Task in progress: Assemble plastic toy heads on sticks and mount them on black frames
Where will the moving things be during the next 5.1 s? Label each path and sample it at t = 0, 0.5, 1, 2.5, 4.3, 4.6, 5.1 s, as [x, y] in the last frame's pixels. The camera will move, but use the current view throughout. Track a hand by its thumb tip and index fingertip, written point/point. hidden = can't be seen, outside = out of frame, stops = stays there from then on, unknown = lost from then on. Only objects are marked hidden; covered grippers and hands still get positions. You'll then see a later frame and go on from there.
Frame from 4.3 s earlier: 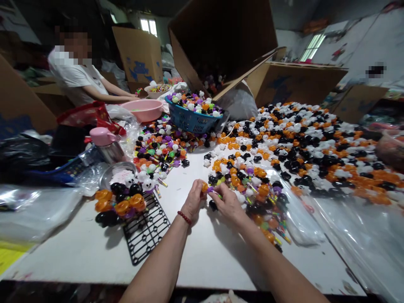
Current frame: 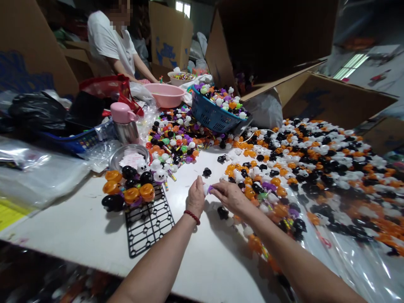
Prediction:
white ghost head: [205, 189] [221, 182] hidden hidden hidden hidden hidden
purple-topped toy stick: [210, 189] [230, 182] hidden hidden hidden hidden hidden
black toy head: [206, 173] [206, 173] [197, 182] [200, 196] hidden hidden hidden
black toy head: hidden hidden hidden hidden [201, 181] [204, 181] [210, 181]
right hand: [211, 190]/[210, 195] [232, 180]/[230, 179] [201, 187]/[193, 179] [199, 186]/[204, 187] [219, 170]/[214, 173] [215, 179]/[215, 178] [213, 182]/[215, 180]

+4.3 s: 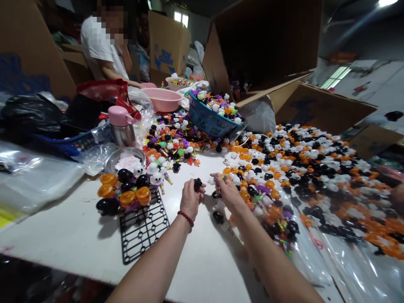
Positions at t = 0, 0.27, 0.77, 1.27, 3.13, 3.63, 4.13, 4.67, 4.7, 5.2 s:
black toy head: [198, 184] [200, 185] [206, 185] [211, 185] hidden hidden hidden hidden hidden hidden
black toy head: hidden hidden hidden hidden [189, 187] [193, 188] [196, 189] [198, 192] stops
orange-topped toy stick: hidden hidden hidden hidden hidden [199, 169] [201, 184] [202, 186] stops
right hand: [215, 174]/[210, 176] [211, 182]/[211, 181] [209, 185]/[211, 184] [220, 182]/[222, 182] [187, 164]/[188, 168] [198, 170]/[199, 170] [200, 178]/[204, 182] [200, 181]/[205, 185] stops

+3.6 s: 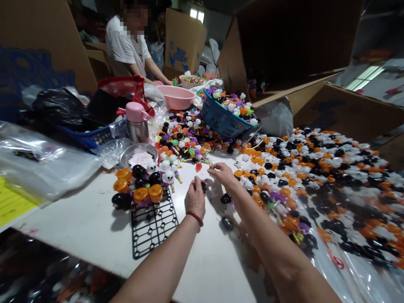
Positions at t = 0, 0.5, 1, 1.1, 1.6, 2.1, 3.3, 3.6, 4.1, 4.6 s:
black toy head: [203, 189] [207, 190] [209, 193] [209, 193] [211, 194] [210, 194] hidden hidden hidden hidden
orange-topped toy stick: [210, 169] [213, 186] [214, 188] [214, 188] [216, 189] [215, 190] hidden hidden hidden hidden
red-topped toy stick: [198, 167] [198, 167] [198, 167] [198, 167] [198, 167] [198, 167] [241, 208] [254, 221] [261, 242] [268, 215]
white-topped toy stick: hidden hidden hidden hidden hidden hidden [203, 170] [235, 194] [235, 216] [257, 219]
right hand: [209, 170]/[210, 171] [213, 179]/[215, 183] [213, 183]/[216, 187] [213, 183]/[217, 187] [215, 183]/[220, 188] [210, 188]/[216, 191] [206, 173]/[206, 168] [230, 199]/[225, 196] [234, 220]/[222, 223] [250, 211]/[241, 213]

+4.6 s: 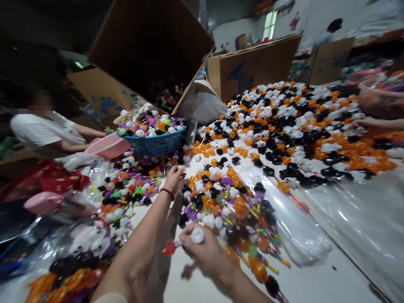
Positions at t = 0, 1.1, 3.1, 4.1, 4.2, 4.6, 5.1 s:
red-topped toy stick: [169, 248] [181, 242] hidden hidden hidden hidden hidden
white-topped toy stick: [198, 236] [203, 238] [187, 239] [191, 233] [192, 232] [196, 232] [198, 229]
white ghost head: [182, 172] [174, 244] [181, 230] [185, 226] [185, 225] [188, 227] [191, 223]
orange pumpkin head: hidden hidden hidden hidden hidden [158, 243] [175, 243]
black toy head: hidden hidden hidden [187, 158] [183, 163] [149, 238] [157, 252]
left hand: [186, 166]/[185, 169] [167, 228]/[177, 241] [218, 161]/[218, 154] [188, 152]/[187, 157] [182, 155]/[182, 161] [151, 218]/[158, 222] unknown
right hand: [180, 238]/[182, 240] [184, 243]/[186, 239] [188, 245]/[184, 237] [188, 239]/[184, 233] [188, 238]/[184, 231] [186, 236]/[186, 230] [190, 234]/[188, 220]

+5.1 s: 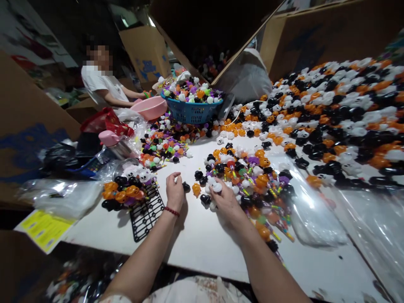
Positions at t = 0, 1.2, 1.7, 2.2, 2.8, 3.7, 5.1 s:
white-topped toy stick: [217, 187] [213, 194] [211, 197] [205, 200] [229, 172] hidden hidden
orange pumpkin head: [196, 190] [192, 194] [196, 200] hidden hidden hidden hidden
black toy head: [186, 187] [186, 187] [186, 187] [186, 187] [184, 191] [174, 247] hidden
white-topped toy stick: hidden hidden hidden hidden [214, 208] [206, 213] hidden
right hand: [210, 187]/[209, 179] [205, 197]/[205, 198] [202, 200]/[207, 207] [198, 203]/[202, 210] [231, 177]/[232, 163] [204, 227]/[204, 220] [244, 177]/[242, 169]

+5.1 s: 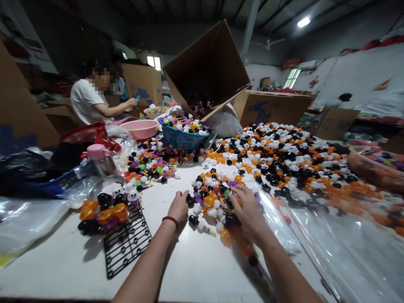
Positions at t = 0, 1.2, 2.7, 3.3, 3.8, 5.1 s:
black toy head: [190, 200] [177, 199] [179, 197] hidden hidden hidden
left hand: [186, 201]/[190, 193] [169, 196]/[177, 196] [178, 196]/[183, 202] [177, 191]/[182, 200] [175, 192]/[173, 190] [176, 185]/[170, 187]
right hand: [231, 194]/[229, 188] [174, 176]/[176, 178] [165, 182]/[166, 180] [190, 155]/[191, 154] [173, 172]/[176, 174] [213, 273]/[218, 270]

